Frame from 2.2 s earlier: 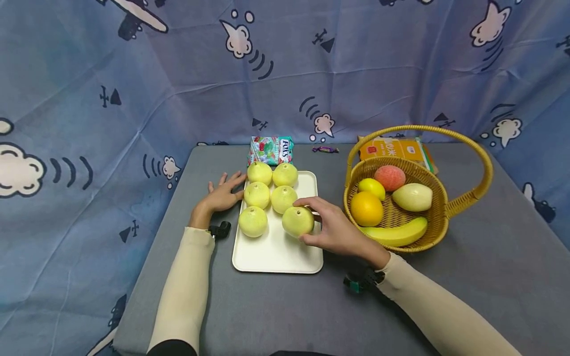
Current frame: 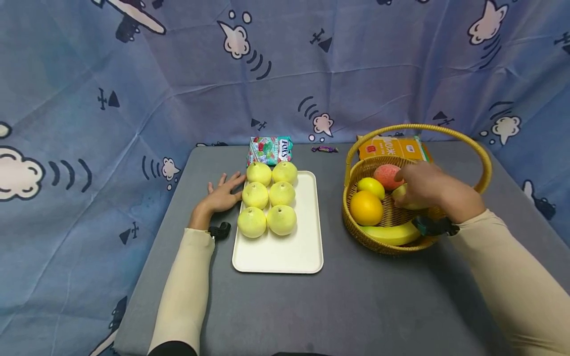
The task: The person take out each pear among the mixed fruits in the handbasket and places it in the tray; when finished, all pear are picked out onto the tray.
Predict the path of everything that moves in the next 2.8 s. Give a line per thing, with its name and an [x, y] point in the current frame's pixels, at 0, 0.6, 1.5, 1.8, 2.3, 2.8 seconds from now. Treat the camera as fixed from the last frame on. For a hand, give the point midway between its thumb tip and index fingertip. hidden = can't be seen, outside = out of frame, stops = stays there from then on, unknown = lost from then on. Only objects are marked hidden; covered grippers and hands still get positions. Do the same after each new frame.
pale yellow pear: [408, 197] [408, 197] [369, 215] [335, 229] [297, 237] [275, 249]
right hand: [405, 193] [411, 195] [374, 216] [343, 229] [305, 238] [283, 249]

